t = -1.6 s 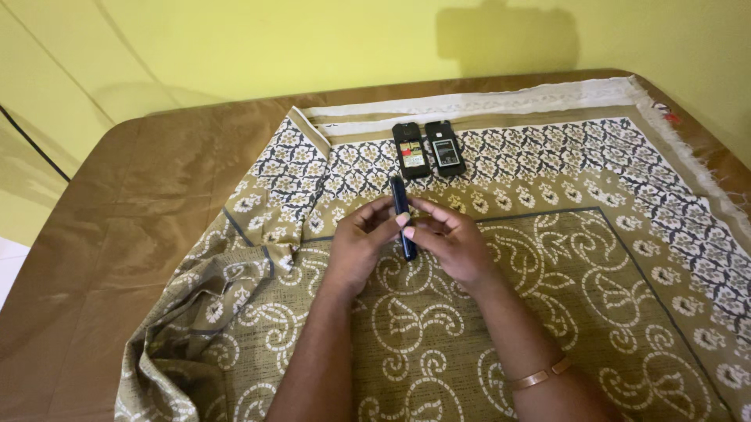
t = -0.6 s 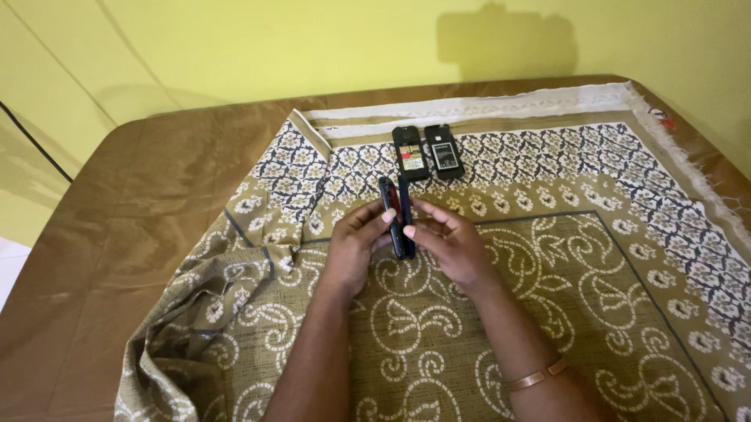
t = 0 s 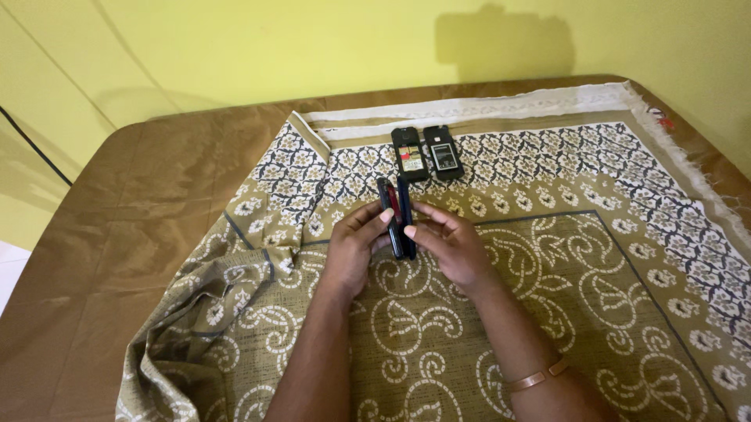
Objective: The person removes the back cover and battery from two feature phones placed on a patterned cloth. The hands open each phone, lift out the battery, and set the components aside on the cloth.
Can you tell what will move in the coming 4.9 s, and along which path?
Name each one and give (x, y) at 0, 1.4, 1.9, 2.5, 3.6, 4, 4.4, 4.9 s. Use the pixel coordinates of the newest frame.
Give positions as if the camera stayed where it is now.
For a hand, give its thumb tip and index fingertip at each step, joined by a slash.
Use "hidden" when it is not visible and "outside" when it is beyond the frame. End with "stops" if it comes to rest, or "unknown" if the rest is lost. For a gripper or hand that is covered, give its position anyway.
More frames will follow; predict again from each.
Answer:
black feature phone body: (391, 218) (386, 216) (388, 214) (367, 211) (368, 212) (368, 212) (370, 213) (383, 213)
dark blue phone back cover: (406, 217) (419, 214) (425, 211) (435, 226) (457, 217) (467, 220) (463, 221) (471, 221)
red phone battery: (393, 200) (386, 203) (388, 200) (366, 196) (371, 198) (371, 198) (373, 199) (375, 210)
left hand: (386, 215)/(391, 205) (374, 208)/(387, 206) (381, 211)/(375, 197) (357, 202)/(363, 200) (358, 204)/(366, 197) (357, 203)/(365, 197) (359, 203)/(369, 201) (387, 228)/(369, 191)
right hand: (411, 233)/(410, 209) (422, 235)/(428, 190) (422, 233)/(429, 188) (463, 200)/(483, 174) (443, 223)/(451, 191) (451, 222)/(481, 179) (447, 224)/(473, 174) (411, 232)/(420, 200)

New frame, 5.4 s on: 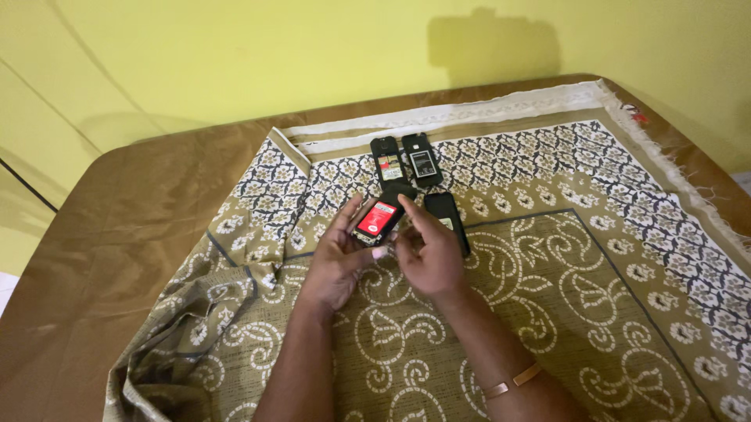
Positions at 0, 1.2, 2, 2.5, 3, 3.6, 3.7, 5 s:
red phone battery: (377, 219) (382, 231) stops
left hand: (379, 253)/(360, 196) (362, 224)/(379, 210) (360, 223)/(377, 216) (361, 224)/(378, 217) (363, 225)/(380, 219) (365, 224)/(385, 219) stops
right hand: (397, 234)/(403, 193) (399, 235)/(401, 198) (385, 243)/(382, 213) (384, 247)/(385, 213) (394, 252)/(390, 211) (398, 250)/(393, 212) (399, 250)/(393, 214) (391, 249)/(388, 212)

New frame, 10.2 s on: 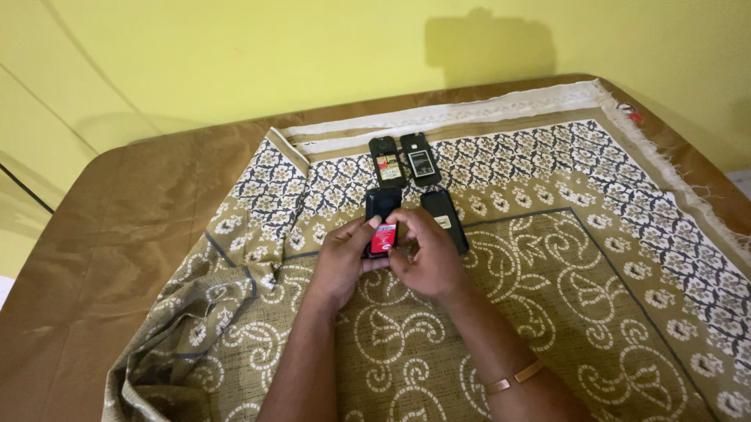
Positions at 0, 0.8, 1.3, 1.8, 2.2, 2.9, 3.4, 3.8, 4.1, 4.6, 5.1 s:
red phone battery: (383, 238) (388, 245) (391, 247) (388, 252) (387, 253) (389, 249) (397, 241) (404, 226) (407, 226) (454, 217) (454, 228)
left hand: (373, 221)/(386, 230) (382, 237)/(385, 217) (380, 235)/(388, 219) (373, 224)/(388, 223) stops
right hand: (393, 250)/(388, 215) (389, 253)/(389, 223) (384, 256)/(385, 238) (386, 262)/(386, 241) (389, 265)/(386, 241) (388, 256)/(387, 238) (392, 244)/(398, 231) (400, 231)/(410, 222) (405, 228)/(414, 223) (458, 210)/(462, 198) (454, 215)/(457, 205)

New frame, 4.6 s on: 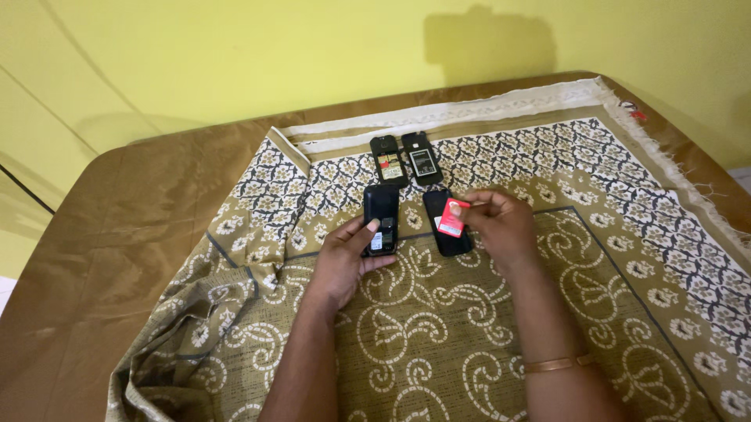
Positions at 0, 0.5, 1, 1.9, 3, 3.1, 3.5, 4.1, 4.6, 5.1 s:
black feature phone body: (380, 220) (380, 220) (379, 219) (379, 218) (386, 224) (385, 223) (400, 233) stops
red phone battery: (453, 217) (453, 228) (445, 229) stops
left hand: (372, 223)/(385, 221) (372, 223)/(383, 221) (370, 223)/(380, 219) (371, 222)/(384, 221) (380, 233)/(372, 207) (384, 238)/(373, 207) (410, 269)/(391, 218) (411, 259)/(397, 224) (406, 276)/(390, 212) (416, 273)/(383, 214)
right hand: (457, 209)/(461, 198) (453, 215)/(456, 204) (456, 215)/(457, 199) (452, 225)/(455, 203) (461, 208)/(458, 197) (461, 208)/(458, 198) (457, 208)/(457, 199) (454, 209)/(456, 201) (451, 210)/(455, 200) (448, 212)/(460, 197)

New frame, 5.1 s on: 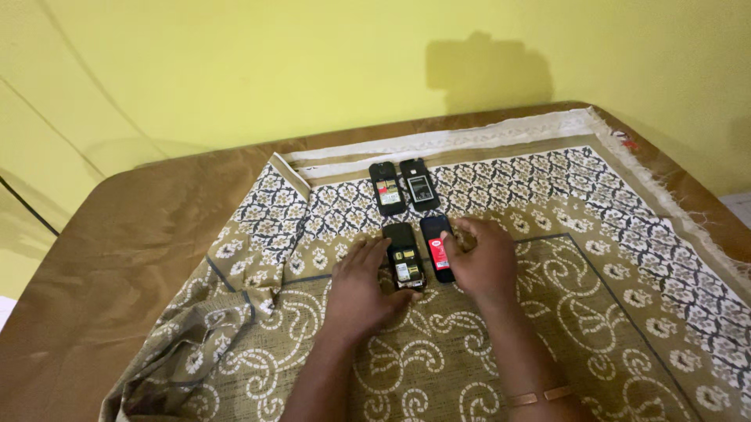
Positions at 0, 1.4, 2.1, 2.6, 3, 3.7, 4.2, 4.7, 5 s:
left hand: (414, 298)/(382, 238) (420, 295)/(383, 241) (418, 293)/(382, 240) (419, 294)/(382, 241) (419, 294)/(381, 241) (420, 294)/(382, 240) (413, 294)/(384, 237) (410, 294)/(391, 241) (409, 296)/(396, 251)
right hand: (446, 236)/(457, 221) (424, 253)/(454, 215) (424, 249)/(463, 207) (422, 250)/(467, 211) (424, 255)/(461, 210) (426, 253)/(463, 213) (425, 250)/(435, 223) (421, 258)/(441, 224) (420, 257)/(442, 223)

